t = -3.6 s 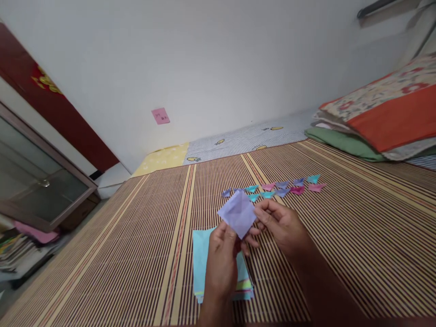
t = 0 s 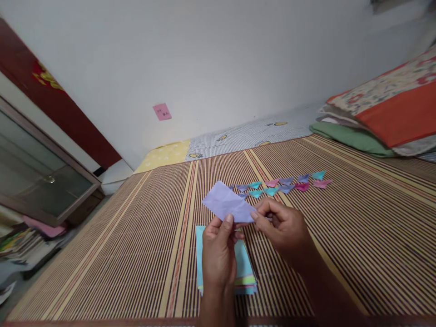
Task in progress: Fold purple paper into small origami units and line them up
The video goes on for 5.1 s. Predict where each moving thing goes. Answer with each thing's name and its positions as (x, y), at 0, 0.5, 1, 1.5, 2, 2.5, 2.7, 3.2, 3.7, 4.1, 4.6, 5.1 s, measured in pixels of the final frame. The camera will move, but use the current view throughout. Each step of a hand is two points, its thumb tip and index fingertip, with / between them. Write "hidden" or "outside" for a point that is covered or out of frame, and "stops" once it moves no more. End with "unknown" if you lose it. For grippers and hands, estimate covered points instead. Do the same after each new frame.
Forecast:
purple origami paper: (228, 203) (232, 204) (244, 203) (249, 217) (235, 203) (239, 210) (244, 214) (244, 217) (252, 215) (251, 218) (242, 219) (253, 238)
left hand: (237, 213)/(235, 210) (240, 213)/(241, 216) (246, 215)/(248, 227) (233, 214)/(235, 207) (228, 213)/(230, 207) (238, 215)/(234, 213) (246, 219)/(248, 219) (250, 219)/(250, 221) (263, 227)/(262, 237) (256, 229)/(254, 229) (252, 227)/(254, 234) (243, 223)/(244, 232)
right hand: (252, 211)/(261, 225) (250, 212)/(248, 207) (257, 207)/(259, 212) (262, 210)/(254, 192) (249, 214)/(248, 220) (251, 217)/(257, 225) (254, 217)/(263, 225) (271, 198)/(273, 190) (250, 207)/(254, 215) (249, 209)/(252, 218) (261, 205)/(260, 196) (250, 228)/(256, 240)

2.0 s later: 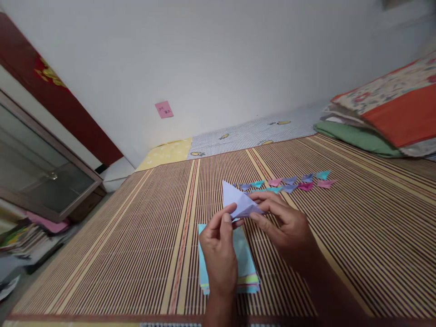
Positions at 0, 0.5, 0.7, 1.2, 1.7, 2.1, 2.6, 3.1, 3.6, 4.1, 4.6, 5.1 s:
purple origami paper: (239, 202) (242, 208) (247, 212) (247, 215) (256, 214) (255, 217) (245, 218) (256, 237) (253, 219) (245, 220) (248, 228) (249, 221)
left hand: (232, 212)/(233, 206) (242, 214)/(237, 212) (249, 218)/(252, 218) (254, 218)/(253, 219) (267, 226)/(266, 236) (260, 228)/(258, 228) (256, 226)/(257, 233) (246, 221)/(247, 231) (258, 226)/(254, 228) (241, 219)/(240, 215) (241, 219)/(244, 218) (252, 219)/(234, 195)
right hand: (253, 213)/(251, 219) (254, 216)/(261, 224) (258, 216)/(266, 224) (276, 197)/(277, 189) (254, 206)/(258, 214) (253, 208)/(256, 217) (266, 204)/(264, 195) (253, 227)/(259, 239) (255, 215)/(258, 226) (256, 220)/(254, 223) (252, 230)/(255, 232) (254, 212)/(251, 220)

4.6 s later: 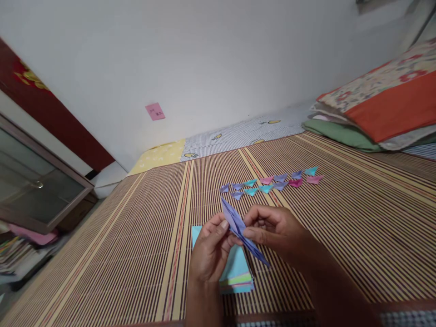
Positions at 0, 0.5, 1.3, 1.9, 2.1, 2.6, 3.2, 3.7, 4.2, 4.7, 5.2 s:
purple origami paper: (239, 228) (239, 221) (239, 211) (239, 214) (241, 212) (242, 214) (243, 221) (241, 228) (245, 215) (241, 215) (233, 226)
left hand: (232, 220)/(235, 218) (242, 219)/(226, 196) (231, 221)/(218, 215) (234, 223)/(219, 206) (237, 223)/(207, 206) (233, 218)/(243, 221) (230, 214)/(222, 203) (228, 218)/(229, 202) (230, 218)/(229, 218) (240, 225)/(230, 208) (221, 226)/(224, 207)
right hand: (242, 230)/(245, 232) (244, 212)/(242, 220) (247, 211)/(247, 216) (250, 212)/(245, 215) (249, 211)/(248, 213) (248, 212)/(237, 201) (241, 217)/(231, 211) (242, 217)/(228, 213) (248, 211)/(241, 207) (246, 215)/(236, 208) (245, 217)/(231, 210)

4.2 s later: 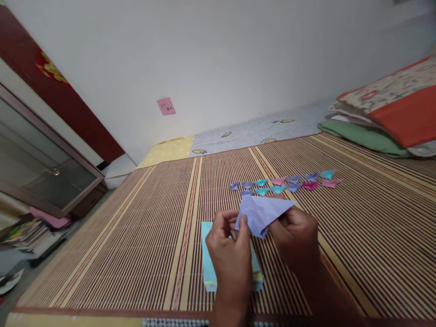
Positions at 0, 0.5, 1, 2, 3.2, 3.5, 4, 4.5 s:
purple origami paper: (260, 213) (256, 213) (247, 223) (249, 233) (248, 227) (240, 226) (250, 223) (246, 213)
left hand: (243, 215)/(242, 215) (254, 223)/(244, 205) (234, 223)/(239, 203) (247, 230)/(248, 215) (238, 213)/(241, 219) (227, 209)/(229, 220) (247, 219)/(248, 235) (236, 213)/(233, 203)
right hand: (263, 210)/(256, 205) (261, 213)/(251, 206) (259, 215)/(246, 208) (261, 222)/(250, 215) (253, 207)/(253, 223) (253, 208)/(246, 214) (256, 208)/(255, 219) (256, 208)/(254, 206)

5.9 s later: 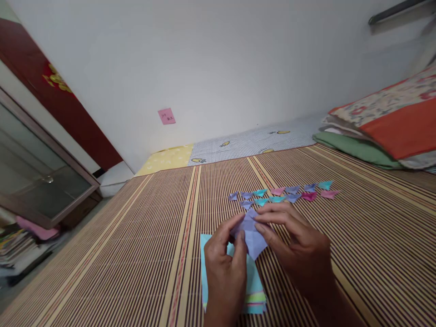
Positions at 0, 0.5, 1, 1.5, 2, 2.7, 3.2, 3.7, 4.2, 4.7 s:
purple origami paper: (252, 233) (252, 236) (253, 237) (259, 242) (264, 244) (264, 246) (264, 247) (257, 244) stops
left hand: (242, 231)/(243, 215) (243, 231)/(240, 214) (244, 231)/(243, 217) (247, 233)/(251, 225) (248, 230)/(248, 237) (247, 234)/(249, 240) (247, 233)/(246, 239) (238, 227)/(227, 225) (247, 228)/(242, 237) (248, 230)/(246, 235)
right hand: (260, 221)/(256, 221) (264, 219)/(260, 216) (261, 223)/(259, 226) (263, 223)/(265, 230) (265, 221)/(269, 228) (267, 221)/(274, 228) (264, 219)/(263, 213) (264, 220)/(262, 220) (262, 220)/(261, 220) (261, 221)/(259, 213)

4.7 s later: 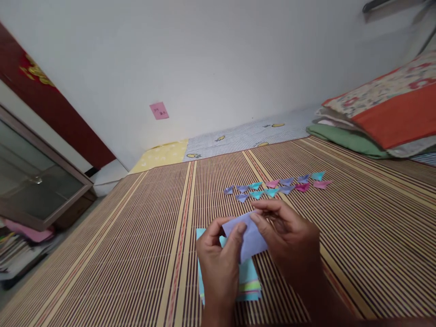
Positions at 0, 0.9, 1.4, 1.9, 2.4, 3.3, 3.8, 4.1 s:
purple origami paper: (248, 236) (249, 229) (254, 220) (250, 230) (247, 236) (248, 239) (249, 220) (244, 224)
left hand: (242, 222)/(240, 228) (254, 225)/(245, 224) (249, 220)/(254, 234) (240, 220)/(239, 226) (244, 222)/(239, 231) (235, 218)/(234, 238) (246, 227)/(237, 208) (232, 223)/(239, 216)
right hand: (255, 213)/(253, 205) (253, 212)/(254, 222) (257, 201)/(255, 210) (247, 211)/(253, 222) (245, 216)/(249, 229) (240, 224)/(252, 235) (249, 208)/(253, 217) (248, 210)/(253, 228)

